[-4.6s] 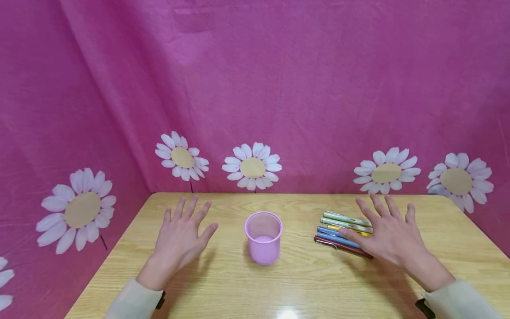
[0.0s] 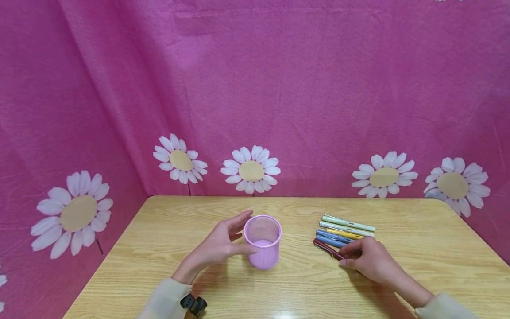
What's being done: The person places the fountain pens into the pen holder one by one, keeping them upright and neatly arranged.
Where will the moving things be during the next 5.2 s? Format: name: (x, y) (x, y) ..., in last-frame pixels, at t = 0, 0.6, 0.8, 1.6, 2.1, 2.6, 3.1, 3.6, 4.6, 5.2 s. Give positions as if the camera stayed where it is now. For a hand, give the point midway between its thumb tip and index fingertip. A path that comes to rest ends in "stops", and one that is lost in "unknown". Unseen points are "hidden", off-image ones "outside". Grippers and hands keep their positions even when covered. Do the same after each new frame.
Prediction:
dark red fountain pen: (338, 256) (339, 262) (339, 263) (336, 266) (336, 266) (334, 266) (334, 266) (334, 265) (335, 257) (336, 249)
right hand: (338, 254) (333, 257) (332, 258) (329, 261) (329, 263) (326, 262) (326, 262) (325, 262) (328, 254) (328, 244)

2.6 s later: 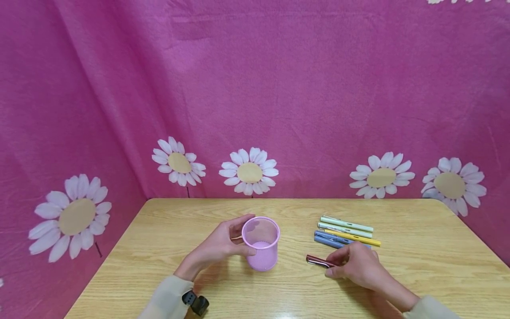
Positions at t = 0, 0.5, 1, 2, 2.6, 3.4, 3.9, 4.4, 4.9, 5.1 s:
dark red fountain pen: (332, 266) (332, 266) (332, 266) (333, 257) (334, 249) (326, 235) (314, 225) (303, 218) (293, 211) (290, 209)
right hand: (325, 263) (324, 263) (324, 263) (326, 255) (327, 245) (318, 231) (309, 222) (299, 213) (292, 206) (289, 204)

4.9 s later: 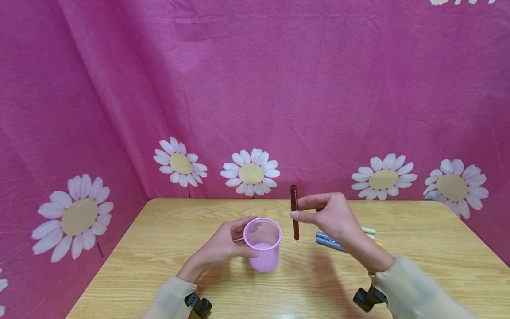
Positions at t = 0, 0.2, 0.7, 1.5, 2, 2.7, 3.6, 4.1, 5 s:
dark red fountain pen: (295, 213) (292, 211) (281, 208) (270, 218) (266, 223) (264, 227) (258, 241) stops
right hand: (294, 207) (291, 206) (281, 202) (272, 212) (267, 216) (265, 222) (264, 225) (297, 223) (334, 242)

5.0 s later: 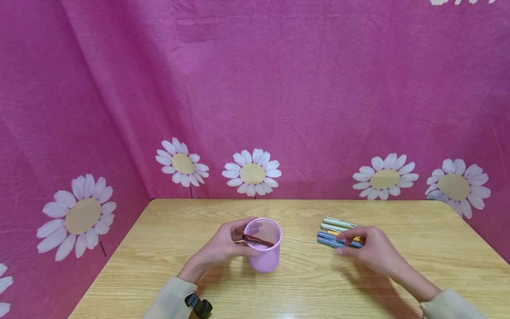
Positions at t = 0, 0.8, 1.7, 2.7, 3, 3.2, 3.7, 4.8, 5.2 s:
blue fountain pen: (339, 246) (339, 246) (341, 255) (337, 261) (336, 262) (334, 263) stops
right hand: (335, 241) (341, 245) (340, 253) (333, 258) (331, 258) (330, 259) stops

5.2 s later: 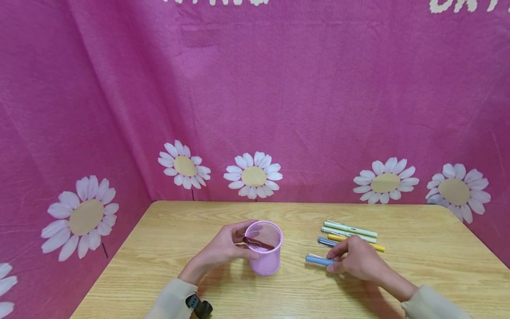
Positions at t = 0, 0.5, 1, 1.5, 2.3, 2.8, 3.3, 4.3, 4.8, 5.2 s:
blue fountain pen: (331, 263) (328, 257) (326, 252) (318, 244) (299, 228) (283, 220) (270, 215) (265, 226) (266, 230) (267, 231)
right hand: (327, 260) (324, 254) (319, 247) (311, 240) (295, 224) (282, 215) (271, 210) (267, 220) (268, 224) (268, 226)

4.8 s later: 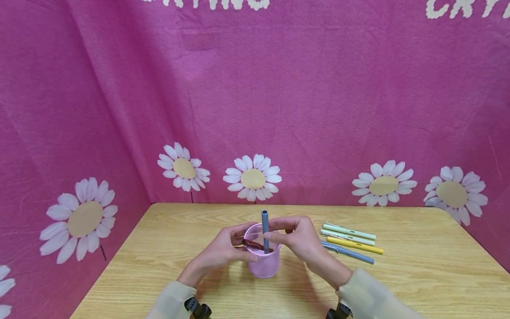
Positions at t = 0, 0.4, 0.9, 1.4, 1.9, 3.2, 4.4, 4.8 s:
blue fountain pen: (265, 232) (266, 234) (261, 240) (258, 250) stops
right hand: (267, 227) (267, 228) (267, 233) (281, 229) (314, 239) (343, 250) (339, 255) (338, 256)

